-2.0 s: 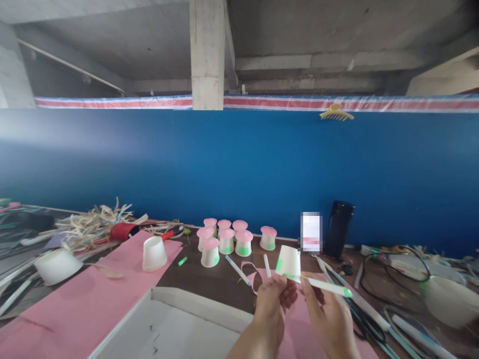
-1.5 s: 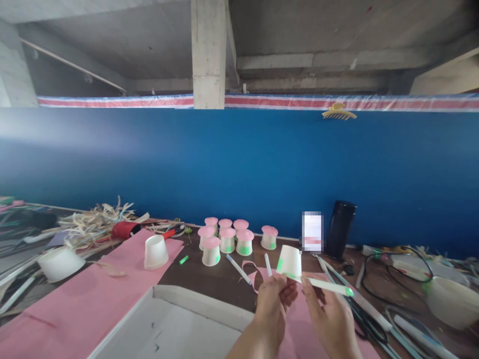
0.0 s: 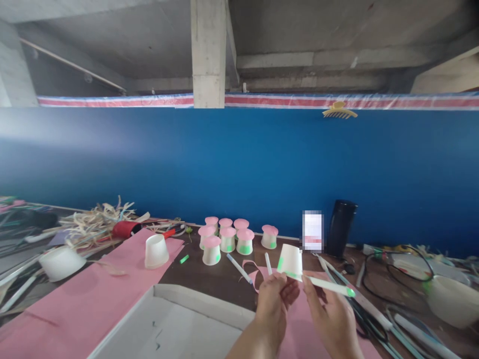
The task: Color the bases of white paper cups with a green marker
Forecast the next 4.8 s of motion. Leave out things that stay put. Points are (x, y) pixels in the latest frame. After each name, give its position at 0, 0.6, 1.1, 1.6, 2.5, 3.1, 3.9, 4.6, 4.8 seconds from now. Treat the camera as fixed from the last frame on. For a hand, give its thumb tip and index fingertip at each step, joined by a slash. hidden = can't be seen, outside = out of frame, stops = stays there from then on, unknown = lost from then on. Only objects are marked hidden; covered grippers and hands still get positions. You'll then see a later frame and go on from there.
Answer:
white paper cup with green patches: (290, 261) (290, 261) (290, 262) (292, 262) (291, 261) (291, 262) (289, 260) (279, 249) (287, 250)
left hand: (287, 273)/(287, 277) (289, 273)/(288, 278) (289, 272)/(290, 277) (290, 273)/(292, 280) (290, 272)/(292, 280) (289, 271)/(290, 276) (285, 272)/(286, 276) (273, 265)/(276, 267) (278, 266)/(280, 268)
right hand: (306, 282)/(304, 275) (304, 283)/(303, 276) (305, 283)/(303, 275) (303, 283)/(303, 277) (303, 283)/(301, 277) (308, 283)/(305, 274) (306, 283)/(303, 275) (313, 278)/(312, 268) (313, 271)/(310, 265)

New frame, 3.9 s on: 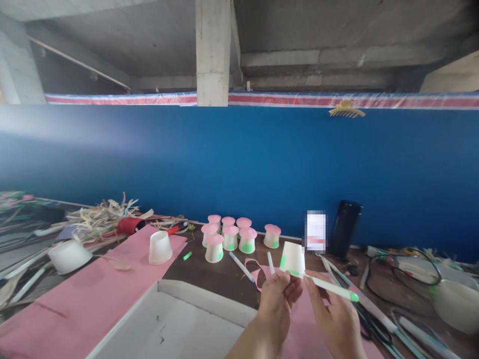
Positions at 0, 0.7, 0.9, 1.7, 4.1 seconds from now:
white paper cup with green patches: (293, 259) (282, 249) (290, 249) (303, 262) (305, 278)
left hand: (288, 272)/(289, 275) (276, 264)/(279, 266) (281, 265)/(283, 268) (306, 283)/(305, 276) (291, 270)/(300, 272)
right hand: (309, 283)/(306, 275) (316, 278)/(315, 268) (317, 271)/(314, 265) (313, 276)/(315, 276) (305, 281)/(313, 287)

